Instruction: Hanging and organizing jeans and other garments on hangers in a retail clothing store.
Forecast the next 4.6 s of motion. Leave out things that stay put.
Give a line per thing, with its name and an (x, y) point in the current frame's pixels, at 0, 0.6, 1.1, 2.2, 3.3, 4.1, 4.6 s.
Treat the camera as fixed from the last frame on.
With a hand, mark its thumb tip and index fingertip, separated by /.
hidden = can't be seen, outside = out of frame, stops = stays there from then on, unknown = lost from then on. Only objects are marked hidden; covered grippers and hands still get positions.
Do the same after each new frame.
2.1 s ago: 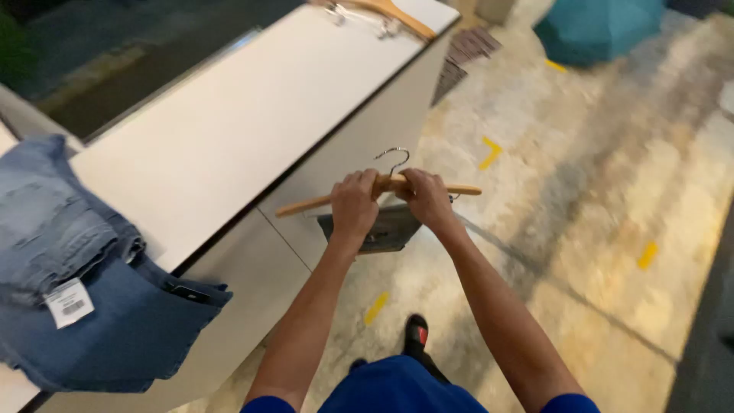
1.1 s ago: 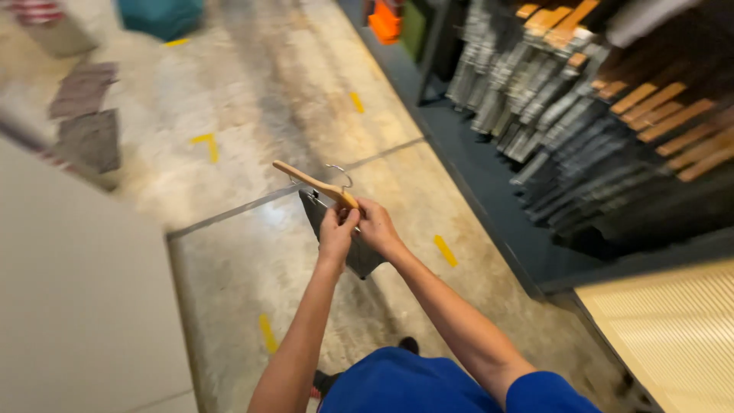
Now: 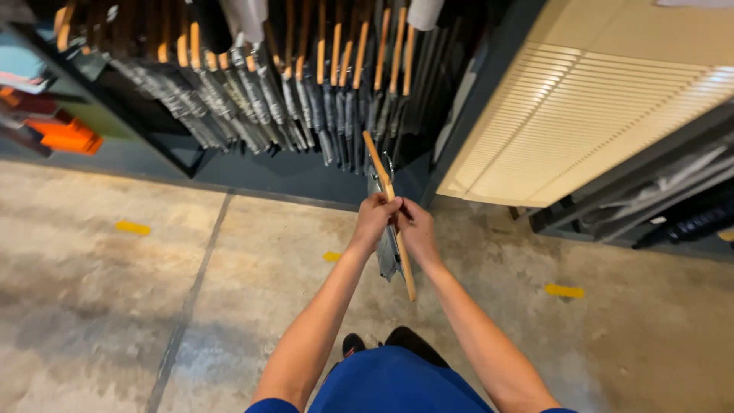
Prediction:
wooden clip hanger: (388, 190) (434, 141) (441, 108) (435, 32) (433, 50) hidden hidden
dark gray jeans: (385, 252) (415, 208) (428, 148) (429, 94) (417, 100) hidden hidden
left hand: (397, 198)/(396, 201) (433, 144)/(438, 145) (443, 81)/(444, 86) (445, 19)/(437, 17) (329, 98)/(321, 89) (79, 404)/(63, 398) outside
right hand: (396, 209)/(392, 202) (439, 136)/(444, 123) (424, 34)/(422, 12) outside (324, 100)/(315, 88) (66, 408)/(44, 398) outside

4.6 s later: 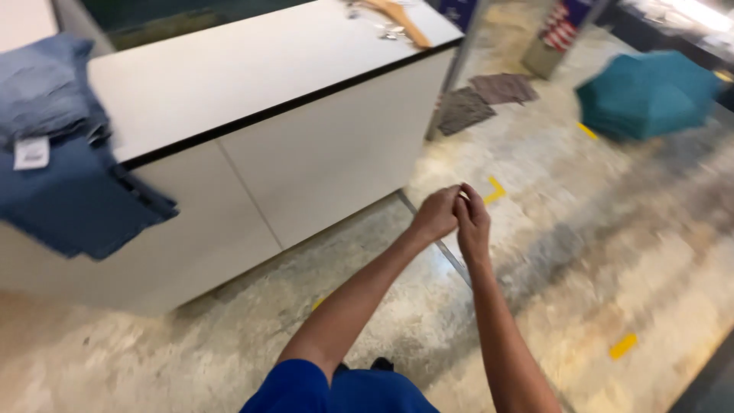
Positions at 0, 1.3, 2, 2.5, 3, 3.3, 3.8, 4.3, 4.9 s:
folded blue jeans: (44, 98) outside outside outside outside (2, 60) (199, 136) (248, 167) (256, 191)
left hand: (461, 204)/(462, 195) (13, 107)/outside (10, 96)/outside (26, 99)/(9, 100) outside (13, 108)/outside (133, 141)/(132, 143) (165, 182)/(171, 178) (189, 207)/(200, 206)
right hand: (460, 200)/(463, 185) (76, 105)/(91, 94) (101, 118)/(98, 101) (103, 88)/(121, 89) (64, 27)/(71, 52) (84, 54)/(89, 52) (230, 129)/(223, 123) (319, 128)/(288, 151) (280, 151)/(266, 155)

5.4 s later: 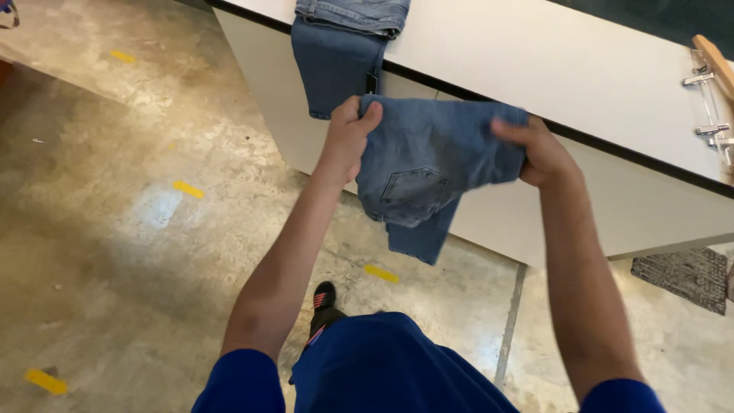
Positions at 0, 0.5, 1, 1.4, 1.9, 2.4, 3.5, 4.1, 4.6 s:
folded blue jeans: (430, 161) (443, 146) (471, 115) (532, 90) (539, 19) (508, 25) (499, 48) (506, 39) (506, 39)
wooden clip hanger: (719, 67) (719, 67) (719, 67) (719, 67) (719, 67) (719, 67) (719, 67) (719, 67) outside
left hand: (380, 105)/(375, 118) (411, 101)/(400, 70) (434, 66)/(412, 38) (469, 59)/(467, 8) outside outside (507, 18)/outside (646, 73)/(665, 52) (709, 128)/(724, 114)
right hand: (496, 121)/(487, 113) (526, 131)/(525, 113) (561, 82)/(570, 59) (606, 66)/(629, 28) (607, 7)/outside outside (511, 19)/(523, 5) (674, 80)/(691, 66) outside

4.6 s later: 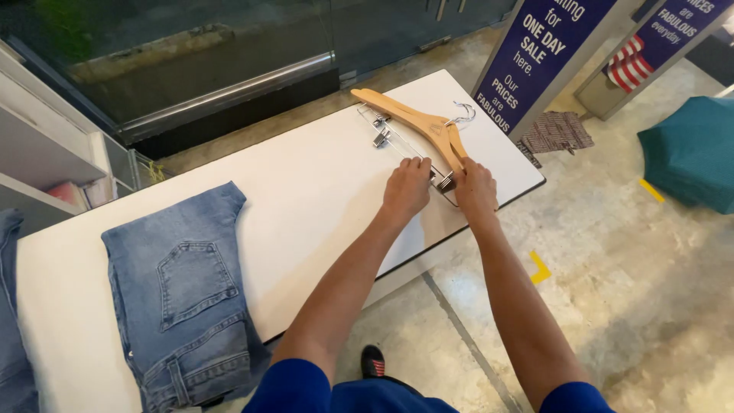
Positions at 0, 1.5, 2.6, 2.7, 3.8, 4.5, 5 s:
folded blue jeans: (186, 293) (186, 293) (210, 289) stops
wooden clip hanger: (434, 126) (145, 166) (171, 166) (174, 164) (165, 163) (185, 157) (168, 155)
left hand: (427, 187)/(426, 169) (199, 208)/(197, 209) (207, 164)/(206, 158) (209, 165)/(206, 158) (199, 186)/(191, 171) (136, 219)/(115, 220) (127, 184)/(133, 189)
right hand: (456, 174)/(463, 162) (207, 190)/(196, 173) (229, 181)/(230, 176) (227, 181)/(229, 176) (199, 155)/(189, 151) (141, 179)/(155, 189) (154, 180)/(142, 165)

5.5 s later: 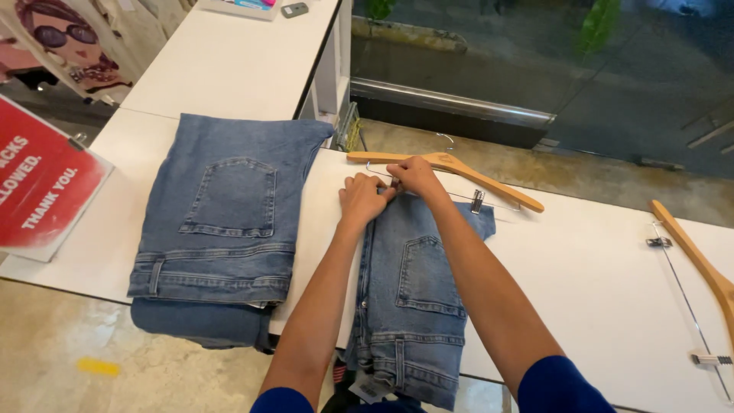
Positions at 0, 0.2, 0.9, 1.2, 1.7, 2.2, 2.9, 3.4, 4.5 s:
folded blue jeans: (415, 293) (417, 290) (410, 284) (414, 281) (414, 281) (424, 298) outside outside outside
wooden clip hanger: (442, 162) (443, 160) (433, 159) (445, 166) (444, 162) (488, 180) outside outside outside
left hand: (393, 191)/(381, 188) (387, 195)/(382, 190) (381, 187)/(375, 183) (379, 175)/(366, 178) (416, 177)/(408, 161) (436, 184)/(441, 172) outside/(509, 401) outside outside
right hand: (389, 166)/(396, 176) (393, 161)/(397, 172) (386, 170)/(392, 172) (411, 173)/(415, 166) (442, 176)/(463, 157) (496, 198)/(512, 180) outside outside unknown

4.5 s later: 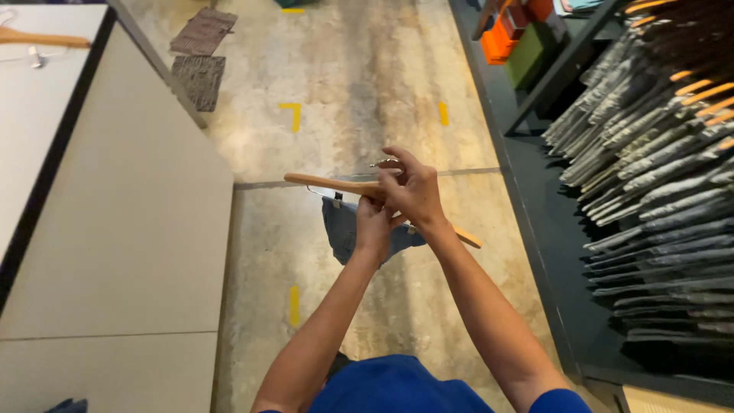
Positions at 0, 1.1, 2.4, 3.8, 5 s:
folded blue jeans: (350, 232) (584, 269) outside outside outside
wooden clip hanger: (381, 190) (668, 223) outside outside outside
left hand: (395, 192)/(388, 188) (667, 246)/(664, 235) outside outside outside
right hand: (388, 166)/(386, 150) (683, 234)/(671, 232) outside outside outside

